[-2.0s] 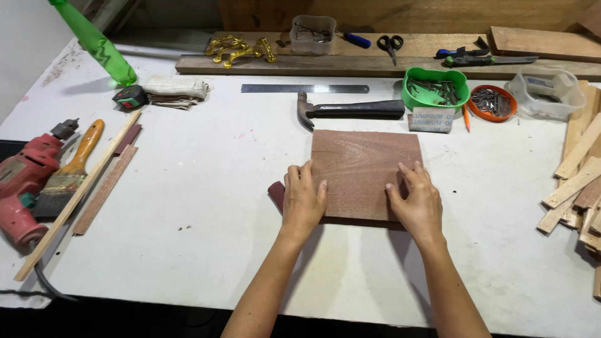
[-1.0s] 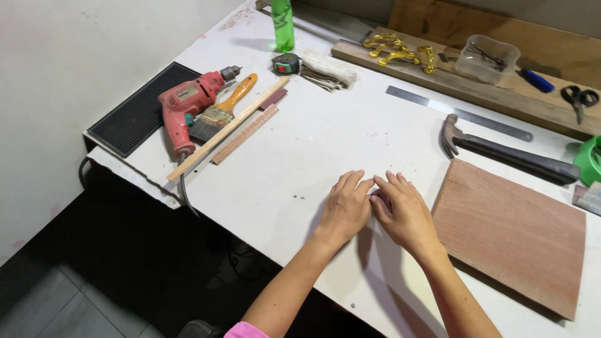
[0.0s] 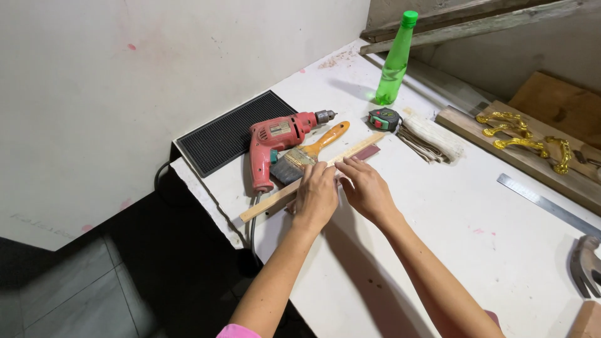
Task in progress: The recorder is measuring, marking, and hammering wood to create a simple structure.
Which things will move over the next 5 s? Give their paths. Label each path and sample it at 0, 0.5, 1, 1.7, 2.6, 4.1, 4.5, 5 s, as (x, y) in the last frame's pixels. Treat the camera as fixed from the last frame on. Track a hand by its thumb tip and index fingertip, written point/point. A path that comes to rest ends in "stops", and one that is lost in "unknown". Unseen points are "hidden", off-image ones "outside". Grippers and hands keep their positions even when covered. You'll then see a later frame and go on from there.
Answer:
long pale wooden strip: (315, 175) (315, 175) (321, 172) (388, 199) (571, 332) outside (575, 329) (577, 326)
left hand: (335, 180)/(335, 171) (324, 174)/(324, 166) (326, 169)/(325, 161) (395, 203)/(400, 199) outside outside outside outside
right hand: (342, 181)/(337, 163) (337, 172)/(327, 156) (343, 166)/(331, 156) (415, 202)/(409, 195) outside outside outside outside

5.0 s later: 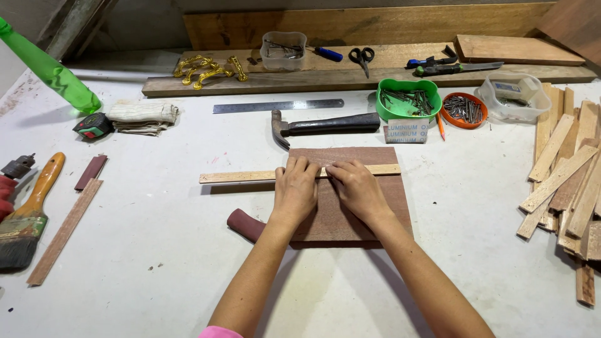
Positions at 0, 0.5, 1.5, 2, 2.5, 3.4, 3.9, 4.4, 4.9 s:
orange pencil: (440, 125) (440, 125) (440, 125) hidden hidden hidden hidden (289, 192) (252, 202)
left hand: (313, 177)/(316, 170) (339, 188)/(340, 173) (430, 146)/(436, 140) (443, 131)/(443, 129) (443, 127)/(442, 127) (428, 136)/(428, 136) (353, 162)/(354, 163) (275, 195)/(280, 194) (236, 211)/(242, 206)
right hand: (333, 178)/(328, 168) (350, 190)/(347, 175) (444, 148)/(445, 138) (445, 138)/(449, 130) (446, 132)/(452, 126) (440, 140)/(442, 135) (366, 164)/(368, 158) (290, 199)/(289, 193) (254, 207)/(252, 202)

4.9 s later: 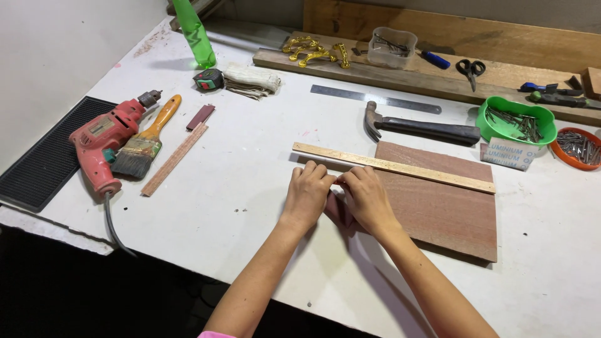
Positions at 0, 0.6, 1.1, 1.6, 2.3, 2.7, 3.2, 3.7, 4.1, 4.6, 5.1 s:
orange pencil: (336, 183) (330, 182) (319, 183) (309, 185) stops
black and green tape measure: (209, 80) (209, 80) (209, 80) (209, 80) (219, 86) (228, 92) (225, 88) (227, 96) (256, 112) (314, 137) (362, 160)
left hand: (325, 185)/(332, 183) (318, 180)/(322, 182) (305, 175)/(308, 171) (244, 137)/(244, 132) (205, 87)/(202, 72) (209, 91)/(205, 69) (204, 86)/(201, 63) (209, 97)/(201, 68) (242, 117)/(231, 86) (303, 146)/(300, 114) (354, 172)/(358, 139)
right hand: (342, 187)/(341, 182) (339, 184)/(338, 182) (316, 179)/(316, 170) (252, 139)/(251, 132) (209, 85)/(206, 72) (217, 87)/(213, 65) (215, 85)/(210, 60) (217, 92)/(211, 64) (250, 114)/(245, 82) (314, 145)/(315, 112) (367, 173)/(375, 138)

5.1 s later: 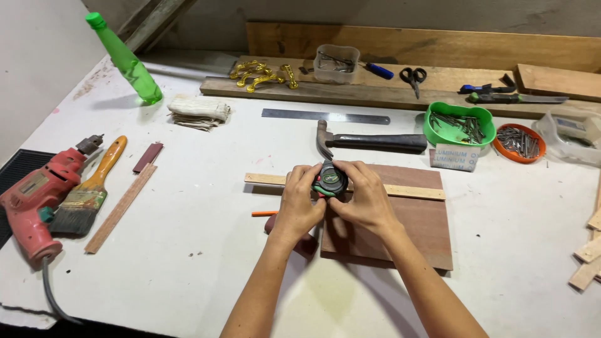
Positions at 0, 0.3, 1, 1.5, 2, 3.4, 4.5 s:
orange pencil: (276, 213) (276, 213) (276, 213) (276, 213) (276, 213) (308, 211) (352, 202)
black and green tape measure: (331, 179) (358, 190) (393, 198) (394, 202) (374, 219) (366, 219) (397, 209)
left hand: (321, 197)/(320, 164) (347, 206)/(347, 171) (381, 218)/(380, 179) (382, 222)/(385, 184) (360, 231)/(366, 197) (339, 206)/(340, 202) (387, 229)/(389, 188)
right hand: (334, 198)/(336, 161) (359, 211)/(367, 171) (387, 220)/(402, 181) (386, 225)/(398, 177) (370, 239)/(376, 198) (356, 228)/(362, 192) (405, 218)/(409, 188)

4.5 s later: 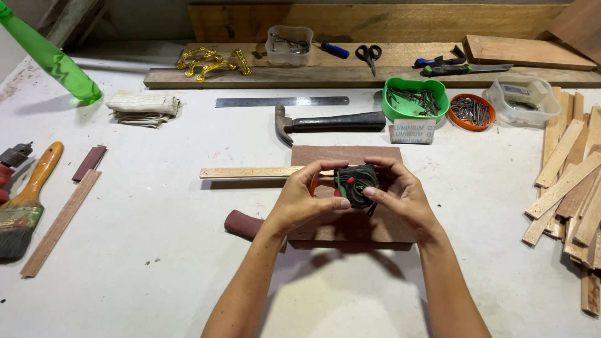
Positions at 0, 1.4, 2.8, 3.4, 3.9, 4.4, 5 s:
black and green tape measure: (357, 185) (351, 173) (345, 169) (347, 170) (345, 171) (348, 170) (350, 172)
left hand: (349, 206)/(347, 165) (343, 189)/(344, 166) (342, 187)/(334, 162) (341, 184)/(332, 160) (334, 184)/(328, 170) (332, 179)/(320, 152) (337, 185)/(334, 165)
right hand: (365, 194)/(366, 163) (375, 176)/(366, 154) (366, 166)/(363, 152) (370, 162)/(366, 153) (368, 162)/(363, 151) (367, 171)/(358, 150) (374, 163)/(353, 155)

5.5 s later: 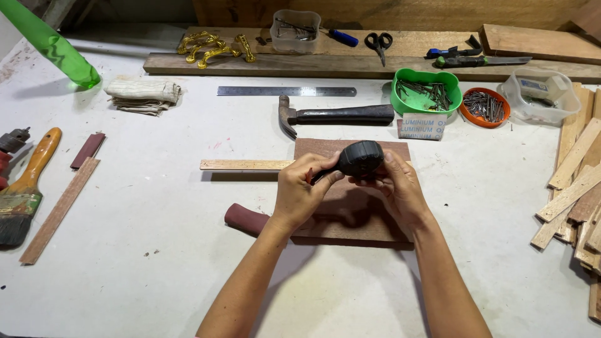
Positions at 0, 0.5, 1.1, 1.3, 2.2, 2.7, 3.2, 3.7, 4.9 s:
orange pencil: (311, 177) (302, 175) (304, 182) (306, 178) (311, 192) (310, 191) (303, 188) (300, 186) (294, 182)
black and green tape measure: (360, 159) (350, 155) (342, 160) (342, 160) (343, 161) (340, 159) (337, 157) (336, 161) (335, 169)
left hand: (342, 176)/(341, 158) (331, 170)/(330, 137) (334, 167)/(332, 144) (336, 169)/(334, 147) (335, 158)/(325, 159) (333, 157)/(321, 156) (333, 168)/(320, 136) (333, 176)/(321, 144) (325, 183)/(323, 157)
right hand: (387, 153)/(364, 154) (365, 180)/(362, 160) (362, 175)/(364, 150) (360, 174)/(361, 149) (363, 174)/(373, 159) (360, 169)/(369, 164) (363, 168)/(364, 162) (360, 175)/(368, 161) (373, 169)/(366, 159)

